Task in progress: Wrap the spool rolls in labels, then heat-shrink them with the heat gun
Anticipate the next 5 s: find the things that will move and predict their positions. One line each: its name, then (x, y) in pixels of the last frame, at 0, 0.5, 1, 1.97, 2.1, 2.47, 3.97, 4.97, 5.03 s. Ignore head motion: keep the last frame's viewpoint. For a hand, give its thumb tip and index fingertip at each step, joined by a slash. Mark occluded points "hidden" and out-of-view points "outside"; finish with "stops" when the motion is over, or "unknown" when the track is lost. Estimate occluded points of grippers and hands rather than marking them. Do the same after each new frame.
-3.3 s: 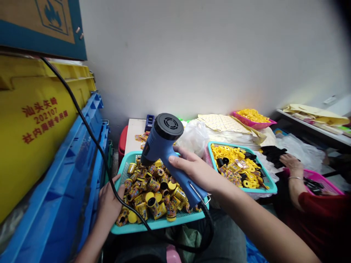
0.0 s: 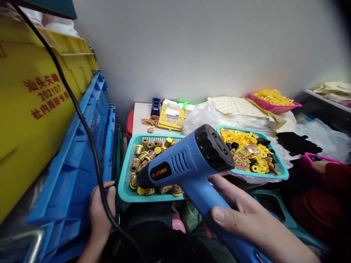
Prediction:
blue heat gun: (189, 167) (204, 155) (209, 149) (188, 166) (186, 167) (194, 169) (194, 177) (208, 159) (208, 159)
left hand: (112, 188)/(113, 184) (135, 186)/(137, 175) (140, 157)/(139, 144) (116, 179)/(119, 174) (116, 180)/(119, 173) unknown
right hand: (214, 207)/(193, 173) (223, 186)/(213, 167) (226, 177)/(214, 161) (207, 204)/(198, 176) (206, 207)/(194, 178) (212, 207)/(200, 180) (217, 218)/(198, 189) (223, 191)/(210, 172) (222, 190)/(209, 172)

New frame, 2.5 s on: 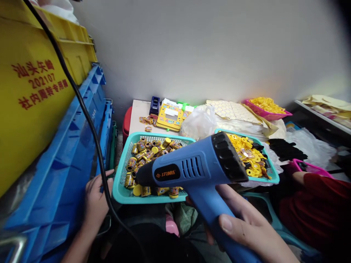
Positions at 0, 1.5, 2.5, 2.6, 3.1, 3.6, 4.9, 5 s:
blue heat gun: (196, 172) (196, 180) (210, 162) (210, 161) (210, 173) (206, 178) (256, 184) (253, 181)
right hand: (218, 213)/(200, 183) (223, 224)/(198, 192) (227, 195)/(210, 175) (226, 194)/(209, 175) (230, 210)/(210, 184) (228, 223)/(207, 193) (281, 232)/(246, 194) (276, 225)/(245, 189)

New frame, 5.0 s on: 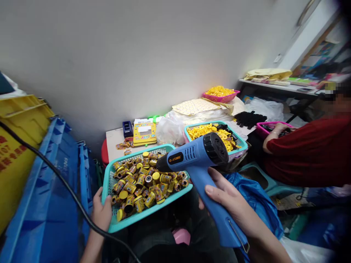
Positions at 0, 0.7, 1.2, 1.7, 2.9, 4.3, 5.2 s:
blue heat gun: (195, 159) (178, 148) (159, 131) (167, 129) (154, 129) (165, 129) (142, 134)
right hand: (204, 183)/(199, 168) (183, 164)/(185, 151) (168, 142)/(169, 133) (181, 139)/(172, 139) (164, 143)/(158, 135) (171, 139)/(168, 134) (146, 148)/(146, 143)

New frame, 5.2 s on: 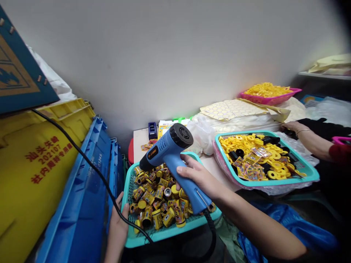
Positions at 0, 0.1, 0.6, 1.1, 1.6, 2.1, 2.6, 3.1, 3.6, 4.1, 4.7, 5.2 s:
blue heat gun: (170, 148) (167, 147) (155, 145) (128, 137) (113, 139) (111, 139) (167, 139) (161, 144) (151, 145) (145, 148) (145, 149) (150, 148)
teal basket of labeled yellow spools: (167, 199) (168, 198) (170, 198) (173, 194) stops
right hand: (176, 170)/(173, 158) (173, 170)/(171, 156) (161, 165)/(160, 154) (129, 140)/(131, 144) (114, 139)/(119, 144) (117, 138)/(119, 145) (173, 157)/(174, 142) (166, 166)/(171, 148) (155, 166)/(160, 147) (150, 169)/(157, 148) (150, 170)/(158, 147) (154, 169)/(159, 149)

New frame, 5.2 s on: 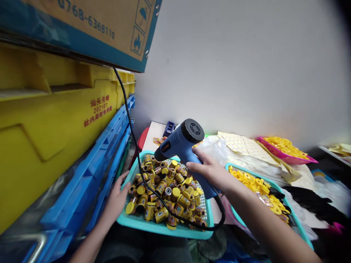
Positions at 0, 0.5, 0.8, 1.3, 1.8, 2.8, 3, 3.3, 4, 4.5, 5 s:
blue heat gun: (183, 144) (191, 160) (199, 173) (189, 154) (188, 159) (259, 219) (281, 237) (286, 233) (269, 249) (265, 239) (262, 238)
left hand: (129, 181)/(129, 173) (125, 181)/(128, 174) (122, 181)/(126, 174) (121, 182)/(126, 176) (121, 182)/(125, 176) (134, 206)/(140, 197) (170, 205)/(177, 204) (183, 211)/(184, 209) (173, 198)/(167, 194) (181, 206)/(173, 203) (179, 215)/(184, 205)

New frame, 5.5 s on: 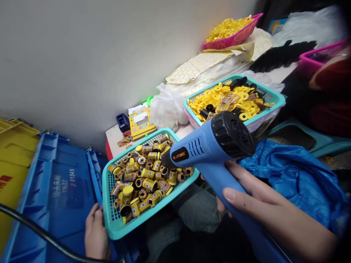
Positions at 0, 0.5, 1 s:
blue heat gun: (206, 151) (192, 151) (189, 152)
left hand: (99, 207)/(98, 204) (108, 204)/(110, 200) (108, 205)/(109, 201)
right hand: (225, 186)/(217, 164) (207, 187)/(199, 164) (201, 185)/(196, 164)

